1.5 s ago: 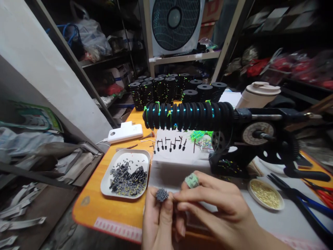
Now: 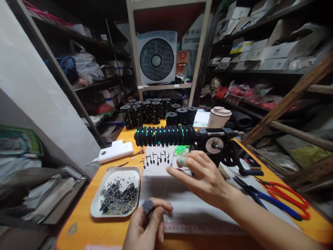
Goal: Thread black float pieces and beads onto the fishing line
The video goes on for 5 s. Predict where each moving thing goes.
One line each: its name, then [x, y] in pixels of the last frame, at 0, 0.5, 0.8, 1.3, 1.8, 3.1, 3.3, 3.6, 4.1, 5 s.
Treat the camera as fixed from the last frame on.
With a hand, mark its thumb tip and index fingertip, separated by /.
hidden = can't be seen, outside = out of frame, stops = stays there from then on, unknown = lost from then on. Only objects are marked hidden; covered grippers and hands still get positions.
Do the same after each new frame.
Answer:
bundle of grey beads on wires: [148, 206] [158, 169] [166, 183] [146, 239] [137, 214] [135, 221] [133, 233] [135, 232] [148, 240] [137, 234]
bundle of orange beads on wires: hidden [170, 208] [167, 208] [162, 209] [151, 202] [147, 211] [146, 217] [148, 217] [159, 221] [146, 228]
bundle of pale green beads: [181, 161] [177, 177] [175, 187] [171, 204] [183, 182] [179, 181] [178, 183] [178, 185] [178, 192] [179, 186]
left hand: [164, 204]/[169, 206] [173, 169]/[170, 154] [179, 179]/[184, 187] [151, 227]/[162, 222] [153, 202]/[152, 211] [155, 210]/[154, 221] [154, 213]/[152, 227] [155, 210]/[153, 226] [160, 215]/[163, 226] [162, 215]/[163, 223]
right hand: [182, 170]/[172, 172] [178, 178]/[180, 194] [198, 229]/[203, 238] [173, 218]/[174, 222] [182, 196]/[177, 202] [175, 195]/[170, 202] [174, 199]/[169, 208] [175, 203]/[168, 212] [176, 212]/[172, 222] [179, 206]/[177, 214]

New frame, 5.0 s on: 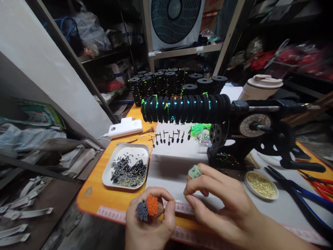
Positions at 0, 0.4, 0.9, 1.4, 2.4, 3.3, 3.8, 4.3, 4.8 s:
bundle of grey beads on wires: [142, 210] [138, 214] [162, 201] [167, 183] [148, 188] [134, 199] [125, 206] [107, 167] [135, 158]
bundle of orange beads on wires: [152, 205] [145, 203] [176, 193] [175, 178] stops
bundle of pale green beads: [195, 172] [192, 178] [196, 166] [197, 164] [192, 172] [195, 175] [193, 178] [193, 186] [194, 181]
left hand: [171, 197]/[171, 204] [174, 197]/[165, 196] [165, 195]/[171, 184] [172, 185]/[177, 186] [157, 189]/[161, 205] unknown
right hand: [192, 194]/[190, 202] [189, 204]/[180, 203] [195, 184]/[190, 191] [189, 183]/[186, 193] [185, 191]/[176, 196] [189, 194]/[182, 204] [193, 200]/[187, 211] [184, 200]/[175, 208] unknown

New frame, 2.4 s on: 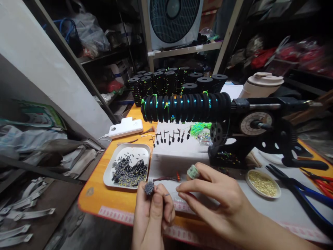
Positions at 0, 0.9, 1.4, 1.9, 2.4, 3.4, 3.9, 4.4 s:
bundle of grey beads on wires: [149, 188] [135, 199] [126, 206] [108, 167] [136, 158] [135, 153] [152, 189] [150, 190]
bundle of pale green beads: [193, 172] [196, 174] [194, 177] [195, 186] [195, 181] [196, 171] [198, 175] [198, 177]
right hand: [187, 190]/[177, 196] [190, 194]/[183, 204] [194, 199]/[189, 210] [185, 199]/[176, 208] unknown

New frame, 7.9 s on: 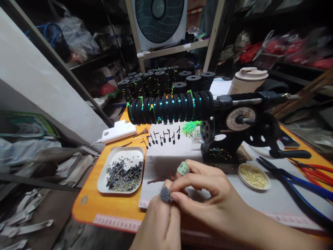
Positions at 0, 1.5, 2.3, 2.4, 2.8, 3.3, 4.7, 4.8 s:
bundle of grey beads on wires: [166, 194] [143, 186] [146, 191] [134, 204] [125, 188] [112, 210] [149, 191] [153, 195]
bundle of orange beads on wires: [171, 177] [171, 177] [171, 177] [171, 177] [171, 177] [171, 177] [167, 185] [167, 187]
bundle of pale green beads: [183, 168] [179, 173] [179, 178] [182, 178] [188, 160] [190, 159] [186, 165] [185, 165]
left hand: [178, 213]/[182, 194] [149, 189]/[154, 201] [157, 191]/[157, 194] [141, 196]/[146, 200] [140, 181]/[140, 195] [129, 191]/[140, 215] [174, 182]/[167, 192] [174, 184]/[171, 189]
right hand: [173, 189]/[167, 194] [173, 191]/[166, 200] [175, 197]/[169, 206] [177, 199]/[172, 208] [184, 181]/[186, 192] [181, 176]/[179, 186] [174, 180]/[169, 184] [176, 184]/[172, 189]

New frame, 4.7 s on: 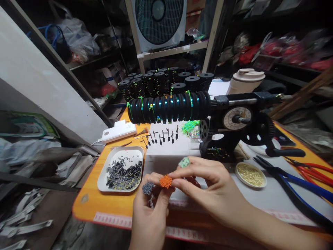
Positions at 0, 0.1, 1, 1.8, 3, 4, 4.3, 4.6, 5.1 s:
bundle of grey beads on wires: [148, 188] [152, 192] [132, 204] [139, 206] [147, 185] [157, 185] [144, 190] [148, 196] [149, 194]
bundle of orange beads on wires: [166, 182] [166, 184] [145, 198] [154, 195] [171, 174] stops
bundle of pale green beads: [184, 162] [183, 163] [175, 180] [176, 179] [188, 159] [182, 164] [180, 169] [178, 175] [178, 175]
left hand: [172, 179]/[166, 189] [173, 181]/[170, 186] [153, 202]/[156, 217] [158, 197]/[151, 197] [150, 183]/[158, 189] [165, 187]/[167, 186] [151, 189]/[154, 202] [152, 193]/[156, 208] [153, 190]/[156, 206]
right hand: [173, 178]/[168, 181] [174, 181]/[170, 186] [173, 197]/[165, 204] [172, 197]/[166, 206] [177, 181]/[177, 188] [178, 185]/[175, 192] [173, 187]/[171, 197] [173, 191]/[169, 199] [173, 190]/[169, 198]

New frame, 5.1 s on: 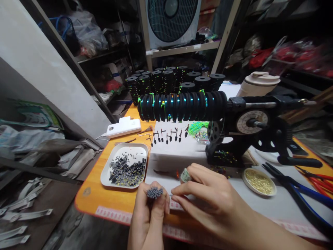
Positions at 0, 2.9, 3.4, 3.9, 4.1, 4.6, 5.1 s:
bundle of grey beads on wires: [155, 192] [172, 198] [165, 201] [154, 206] [154, 204] [157, 198] [156, 197]
left hand: [159, 189]/[161, 205] [166, 195]/[168, 185] unknown
right hand: [180, 191]/[175, 199] [182, 191]/[176, 199] [182, 197]/[177, 208] [179, 193]/[174, 204] [179, 195]/[176, 206] [178, 193]/[173, 201] [180, 197]/[174, 204]

